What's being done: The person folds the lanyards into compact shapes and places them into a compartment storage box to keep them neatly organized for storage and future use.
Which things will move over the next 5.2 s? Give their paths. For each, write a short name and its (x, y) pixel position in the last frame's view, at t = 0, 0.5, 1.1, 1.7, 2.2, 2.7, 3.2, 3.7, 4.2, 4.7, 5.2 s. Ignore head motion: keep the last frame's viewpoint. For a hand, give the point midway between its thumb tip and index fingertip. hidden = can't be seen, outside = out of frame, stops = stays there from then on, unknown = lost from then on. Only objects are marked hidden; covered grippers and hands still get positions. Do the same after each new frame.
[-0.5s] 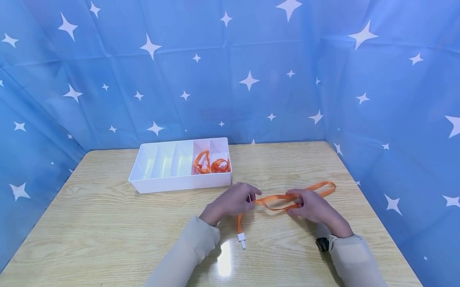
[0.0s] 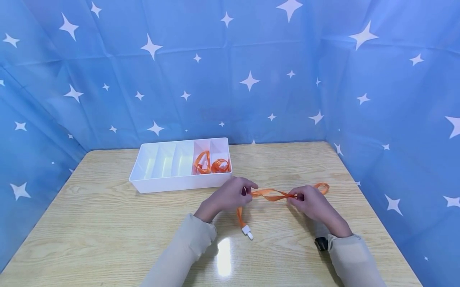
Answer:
orange lanyard with white clip: (272, 195) (267, 189) (265, 186) (264, 184) (260, 183) (259, 187) (258, 193) (258, 198) (253, 198) (251, 195) (256, 192)
left hand: (260, 194) (255, 190) (253, 184) (253, 174) (249, 165) (252, 170) (252, 174) (253, 168) (253, 168) (250, 165) (248, 163)
right hand: (293, 200) (289, 193) (281, 195) (276, 197) (273, 194) (270, 198) (271, 205) (265, 209) (253, 202) (256, 207) (259, 204)

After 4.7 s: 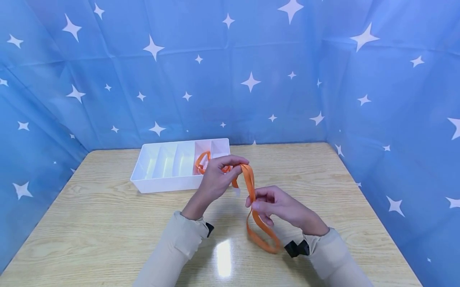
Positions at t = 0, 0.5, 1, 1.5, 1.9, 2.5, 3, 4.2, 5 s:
orange lanyard with white clip: (252, 195) (257, 192) (264, 184) (264, 184) (260, 181) (258, 182) (259, 182) (253, 179) (244, 177)
left hand: (251, 165) (249, 163) (250, 165) (256, 172) (260, 175) (263, 175) (267, 184) (263, 183) (251, 168)
right hand: (257, 208) (260, 204) (269, 192) (268, 179) (266, 171) (263, 168) (262, 164) (257, 162) (258, 178)

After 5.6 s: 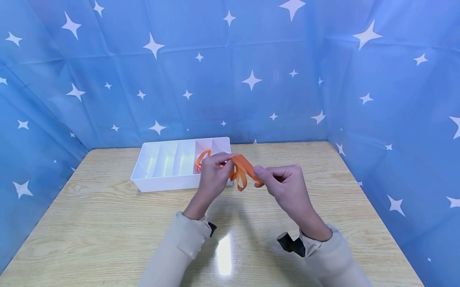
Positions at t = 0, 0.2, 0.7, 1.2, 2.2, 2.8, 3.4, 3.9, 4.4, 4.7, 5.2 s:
orange lanyard with white clip: (244, 168) (243, 166) (241, 165) (240, 165) (243, 170) (243, 172) (242, 173) (240, 175) (239, 176) (241, 180) (241, 181)
left hand: (242, 158) (240, 156) (238, 152) (240, 149) (252, 159) (252, 161) (252, 161) (250, 160) (246, 159) (248, 162) (250, 164)
right hand: (261, 177) (262, 179) (261, 185) (255, 182) (244, 178) (244, 184) (244, 188) (241, 187) (242, 182) (240, 190) (241, 193)

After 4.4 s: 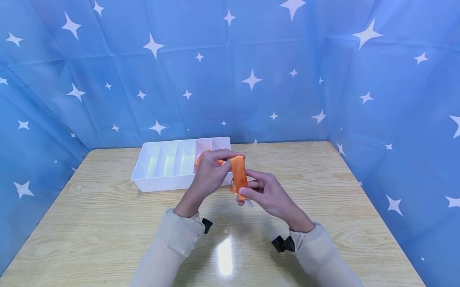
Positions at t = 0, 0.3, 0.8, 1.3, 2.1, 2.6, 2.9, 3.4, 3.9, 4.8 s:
orange lanyard with white clip: (239, 176) (241, 179) (242, 181) (241, 181) (248, 179) (249, 177) (248, 177) (248, 177) (249, 173) (239, 175)
left hand: (246, 158) (249, 162) (250, 164) (247, 163) (248, 171) (251, 173) (251, 175) (251, 177) (257, 178) (251, 179)
right hand: (242, 182) (241, 190) (241, 193) (243, 193) (249, 187) (251, 180) (250, 179) (250, 178) (249, 176) (245, 179)

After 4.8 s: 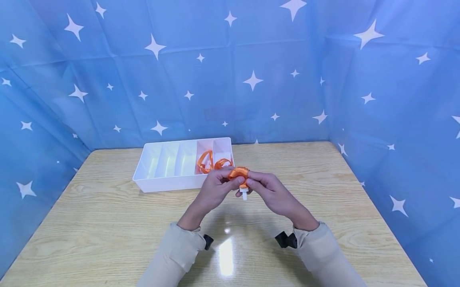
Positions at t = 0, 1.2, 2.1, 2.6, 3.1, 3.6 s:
orange lanyard with white clip: (240, 175) (235, 167) (190, 149) (184, 152) (183, 157) (187, 161)
left hand: (252, 179) (244, 170) (198, 151) (189, 155) (189, 161) (192, 164)
right hand: (246, 179) (252, 170) (243, 160) (237, 160) (236, 165) (236, 165)

